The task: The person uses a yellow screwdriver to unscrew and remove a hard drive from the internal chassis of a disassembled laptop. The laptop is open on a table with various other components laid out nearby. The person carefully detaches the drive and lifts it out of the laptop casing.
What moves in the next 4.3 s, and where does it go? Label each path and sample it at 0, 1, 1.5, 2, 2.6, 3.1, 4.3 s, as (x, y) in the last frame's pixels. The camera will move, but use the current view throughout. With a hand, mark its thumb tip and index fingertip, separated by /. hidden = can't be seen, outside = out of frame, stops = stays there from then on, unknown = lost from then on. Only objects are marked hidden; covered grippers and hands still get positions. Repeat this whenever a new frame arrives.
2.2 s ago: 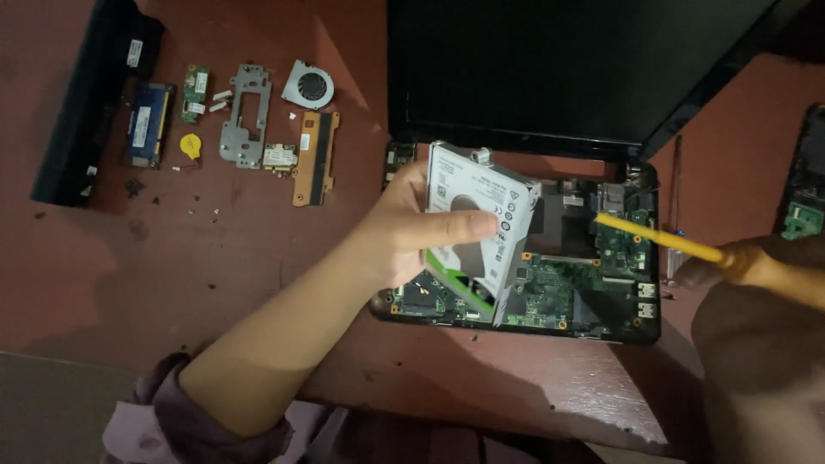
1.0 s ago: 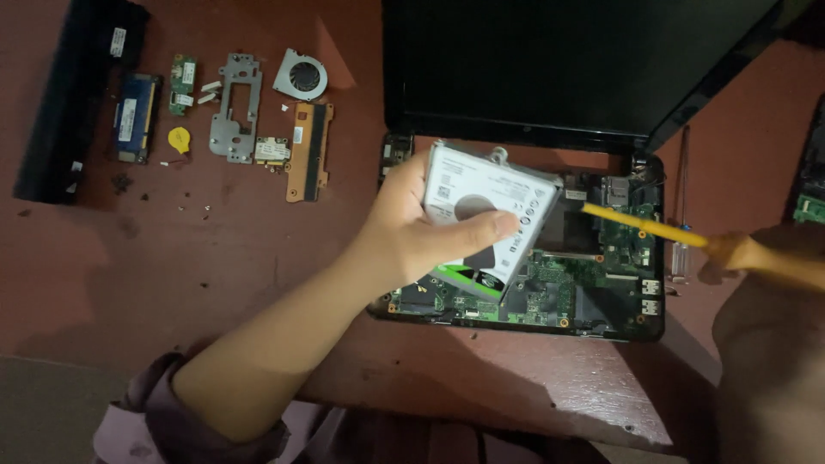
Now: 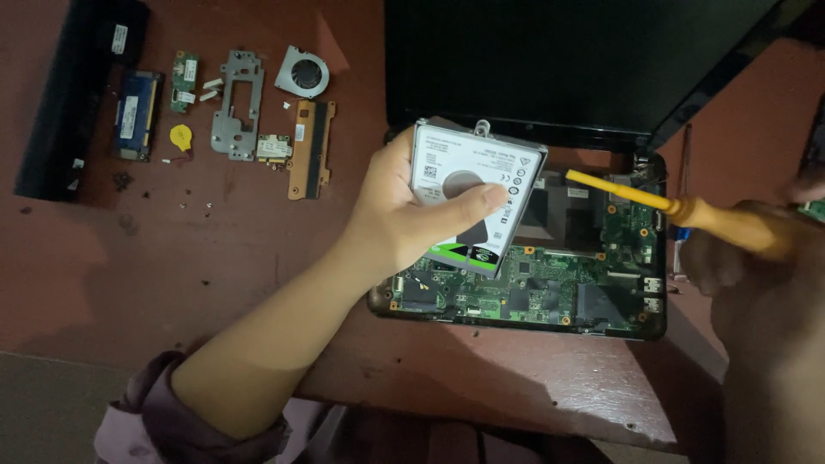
white and green labeled hard drive: (474, 197) (478, 198) (480, 198) (477, 195) (477, 194) (477, 193) (472, 226)
yellow screwdriver: (683, 210) (683, 204) (688, 201) (685, 202) (684, 204) (687, 192) (658, 202)
left hand: (498, 201)/(482, 160) (500, 202)/(486, 161) (501, 201)/(488, 163) (499, 196)/(485, 162) (498, 198)/(485, 157) (500, 197)/(485, 154) (483, 192)/(524, 175)
right hand: (812, 237)/(728, 234) (809, 219)/(742, 214) (803, 231)/(774, 218) (802, 231)/(756, 203) (763, 253)/(751, 191) (818, 182)/(822, 163) (783, 213)/(769, 183)

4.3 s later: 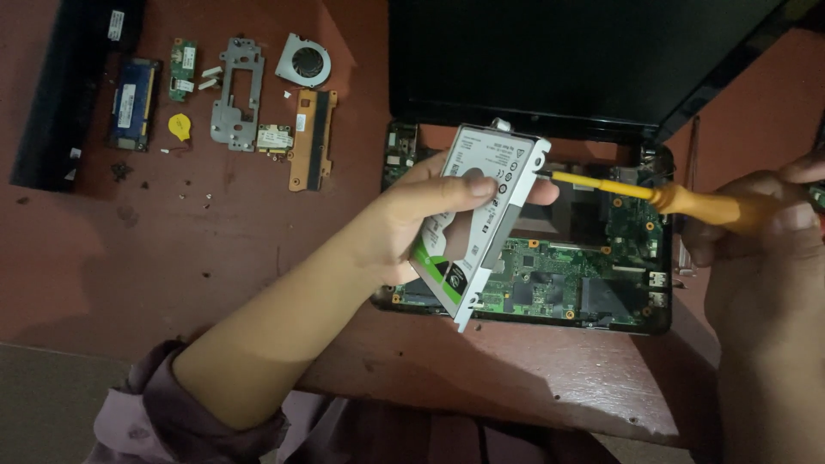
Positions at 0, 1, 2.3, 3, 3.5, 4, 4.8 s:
white and green labeled hard drive: (478, 222) (203, 232) (137, 239) (139, 236) (166, 225) (116, 238) (202, 278)
yellow screwdriver: (668, 198) (683, 167) (683, 158) (682, 159) (683, 161) (681, 159) (683, 152)
left hand: (491, 187)/(533, 170) (177, 199)/(214, 186) (97, 211)/(127, 196) (100, 212)/(122, 194) (132, 197)/(152, 184) (106, 228)/(98, 211) (153, 271)/(147, 256)
right hand: (799, 211)/(784, 180) (789, 211)/(735, 188) (790, 187)/(739, 183) (784, 195)/(741, 172) (793, 188)/(742, 180) (788, 189)/(743, 176) (786, 180)/(742, 171)

